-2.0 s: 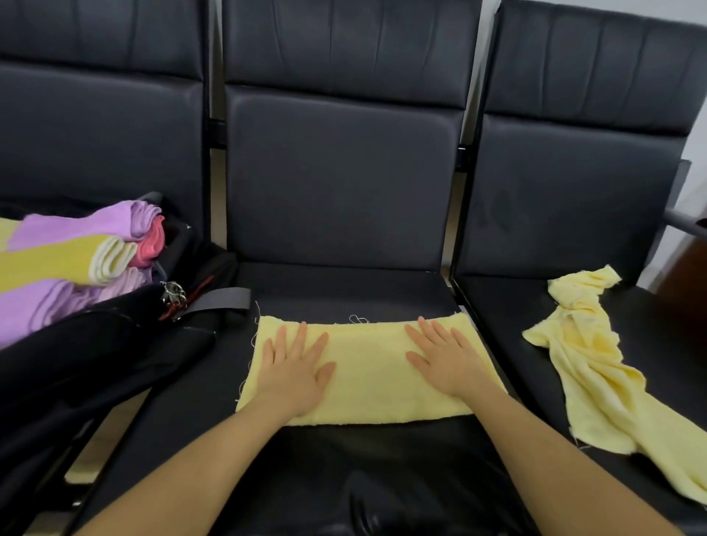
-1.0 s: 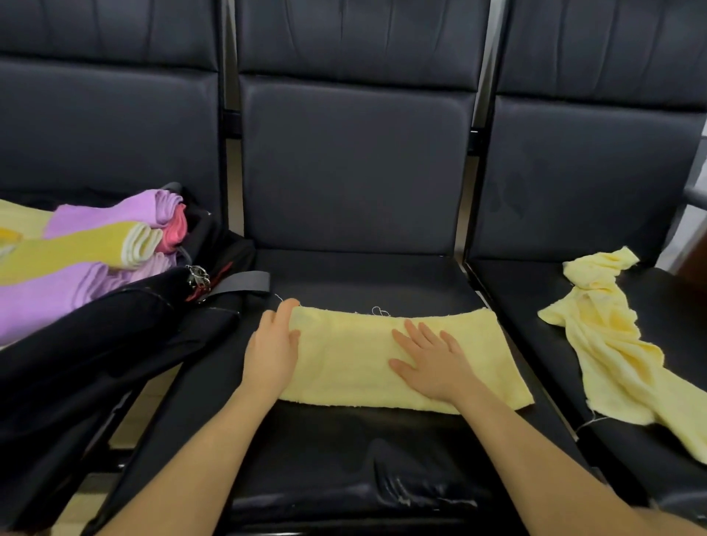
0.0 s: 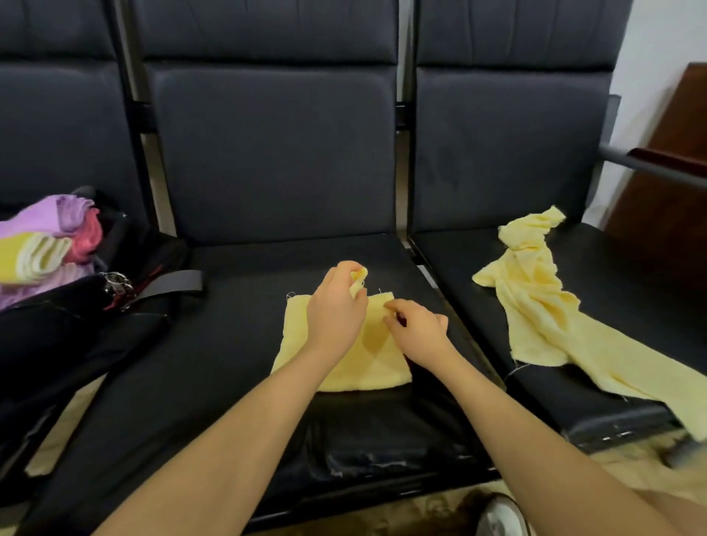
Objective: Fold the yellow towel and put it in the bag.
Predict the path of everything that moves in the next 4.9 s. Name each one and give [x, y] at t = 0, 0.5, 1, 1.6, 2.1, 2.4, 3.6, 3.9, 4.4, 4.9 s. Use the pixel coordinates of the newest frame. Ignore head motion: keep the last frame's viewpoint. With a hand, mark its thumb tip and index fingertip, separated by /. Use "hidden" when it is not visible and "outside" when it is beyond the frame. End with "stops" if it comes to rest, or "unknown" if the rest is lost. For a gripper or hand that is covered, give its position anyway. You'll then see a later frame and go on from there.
pale yellow towel: [345, 343] [342, 342] [306, 327] [306, 327] [303, 325] [304, 318] [314, 328] [321, 328] [310, 331] [168, 260]
left hand: [361, 283]/[361, 265] [323, 332]/[320, 310] [287, 323]/[282, 298] [278, 343]/[278, 334] [290, 373]/[280, 351] [297, 362]/[278, 340] [275, 304]/[264, 292] [278, 305]/[268, 288] [271, 304]/[257, 303] [105, 238]/[88, 238]
right hand: [389, 312]/[383, 300] [360, 310]/[354, 295] [323, 323]/[326, 302] [315, 343]/[326, 345] [320, 358]/[324, 354] [321, 322]/[324, 333] [350, 310]/[361, 307] [344, 312]/[373, 297] [333, 313]/[350, 306] [198, 228]/[219, 223]

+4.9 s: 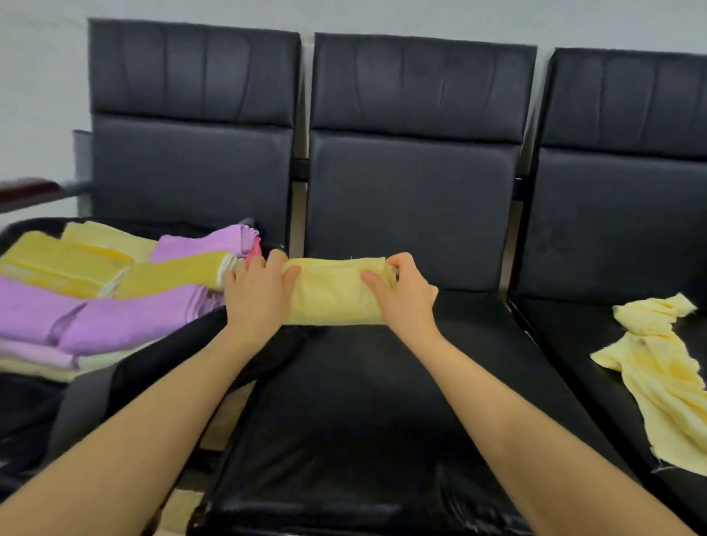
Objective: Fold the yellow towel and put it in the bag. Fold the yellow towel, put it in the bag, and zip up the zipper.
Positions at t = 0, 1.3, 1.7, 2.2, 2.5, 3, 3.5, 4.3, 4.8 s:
pale yellow towel: [335, 291] [123, 234] [125, 238] [129, 237] [127, 231] [133, 240] [133, 233] stops
pale yellow towel: [663, 381] [663, 381] [663, 381] [663, 381] [663, 381] [663, 381] [663, 381] [663, 381] outside
left hand: [289, 266]/[274, 263] [117, 222]/[120, 217] [132, 230]/[138, 219] [82, 213]/[68, 199] [81, 192]/[72, 177] [120, 226]/[122, 218] [135, 223]/[131, 213] [522, 316]/[523, 298] [648, 384]/[646, 374]
right hand: [366, 269]/[382, 267] [140, 222]/[159, 224] [146, 241]/[150, 232] [151, 229]/[167, 230] [158, 224]/[161, 227] [148, 240]/[157, 233] [176, 236]/[180, 220] [559, 338]/[557, 332] [687, 392]/[679, 398]

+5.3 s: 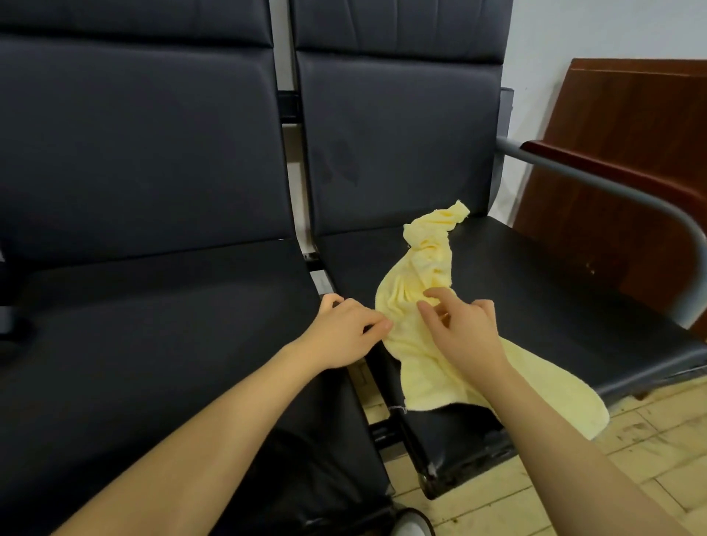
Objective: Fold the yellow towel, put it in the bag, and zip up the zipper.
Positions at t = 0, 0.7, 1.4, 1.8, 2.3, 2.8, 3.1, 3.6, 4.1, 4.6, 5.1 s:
pale yellow towel: [442, 337] [436, 330] [224, 366] outside outside outside outside outside outside outside outside
left hand: [386, 315]/[381, 336] [377, 275]/[376, 286] [140, 251]/[149, 260] outside outside outside outside outside outside outside outside
right hand: [421, 298]/[422, 289] [444, 264]/[443, 269] [248, 229]/[241, 228] [159, 126]/[145, 116] outside [214, 61]/outside [224, 69]/[207, 55] [236, 56]/[241, 37] outside outside outside

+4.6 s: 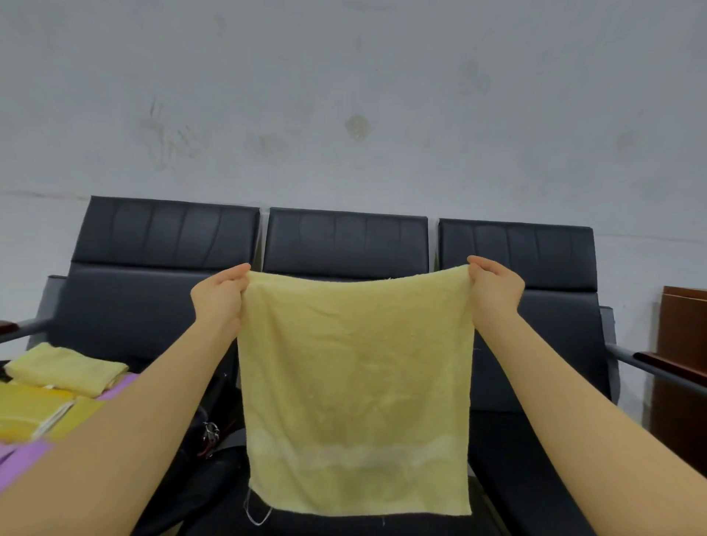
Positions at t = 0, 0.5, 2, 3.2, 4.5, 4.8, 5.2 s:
pale yellow towel: [356, 392] [355, 406] [355, 423] [356, 487] [362, 518] [345, 514] [370, 513]
left hand: [247, 284]/[246, 265] [241, 295]/[243, 308] [250, 380]/[253, 383] [275, 453]/[281, 427] [279, 480]/[273, 460] [297, 457]/[298, 431] [363, 459]/[364, 429]
right hand: [475, 270]/[473, 256] [466, 289]/[467, 290] [460, 369]/[456, 370] [421, 425]/[422, 419] [367, 504]/[369, 475] [337, 512]/[342, 479] [403, 495]/[407, 485]

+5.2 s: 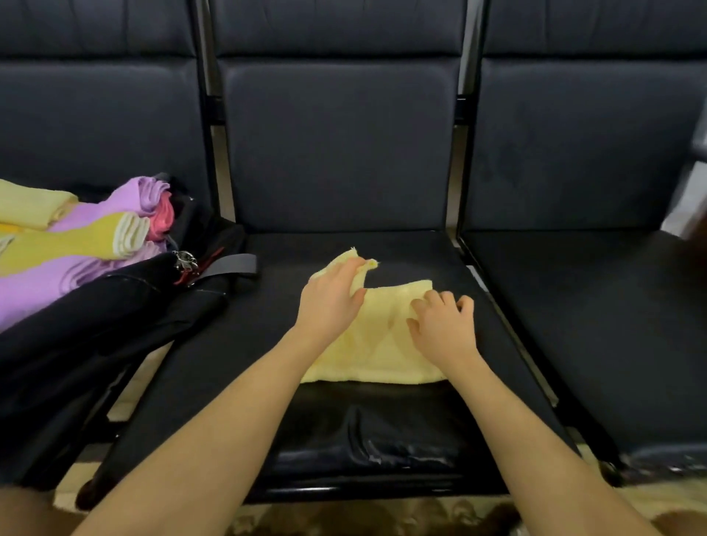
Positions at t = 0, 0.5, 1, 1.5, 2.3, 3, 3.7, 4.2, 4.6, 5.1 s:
pale yellow towel: [373, 329] [399, 333] [366, 327] [365, 321] [367, 322] [371, 321] [367, 322] [363, 326] [354, 334] [309, 333]
left hand: [363, 282]/[364, 252] [411, 283]/[404, 267] [344, 316]/[341, 293] [340, 338]/[343, 320] [353, 358]/[338, 357] [338, 336]/[333, 332] [328, 292]/[313, 283] [327, 295]/[325, 295] [320, 304]/[311, 305] [262, 301]/[254, 304]
right hand: [410, 314]/[415, 305] [445, 291]/[442, 277] [378, 313]/[380, 292] [364, 315]/[354, 311] [391, 359]/[393, 349] [387, 362]/[408, 354] [409, 303]/[416, 315] [387, 304]/[410, 286] [382, 312]/[397, 306] [348, 293]/[364, 288]

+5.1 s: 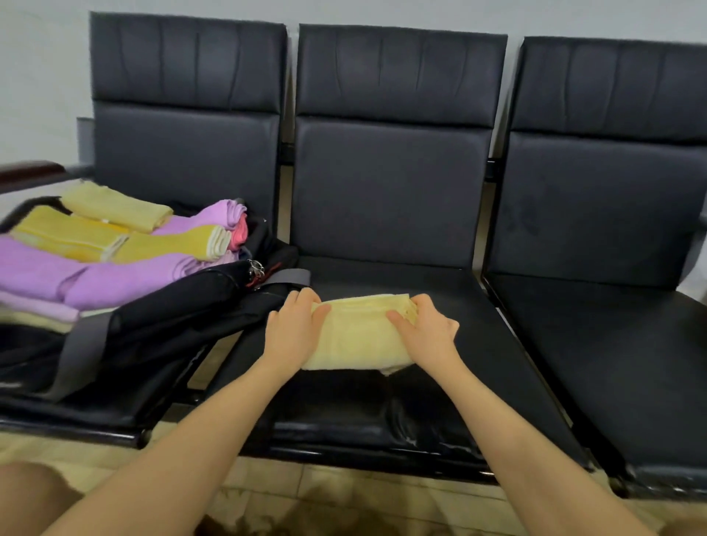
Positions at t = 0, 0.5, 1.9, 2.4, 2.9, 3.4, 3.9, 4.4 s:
pale yellow towel: [358, 333] [270, 240] [189, 203] [201, 212] stops
left hand: [323, 303]/[315, 305] [229, 212]/[219, 211] [180, 196]/[186, 200] [196, 205]/[206, 210] [143, 193]/[153, 198] outside outside outside
right hand: [393, 304]/[405, 302] [304, 210]/[316, 212] [198, 191]/[208, 194] [212, 209]/[226, 215] [185, 196]/[195, 196] [15, 265]/[34, 271] [23, 266]/[37, 270] [5, 315]/[35, 327]

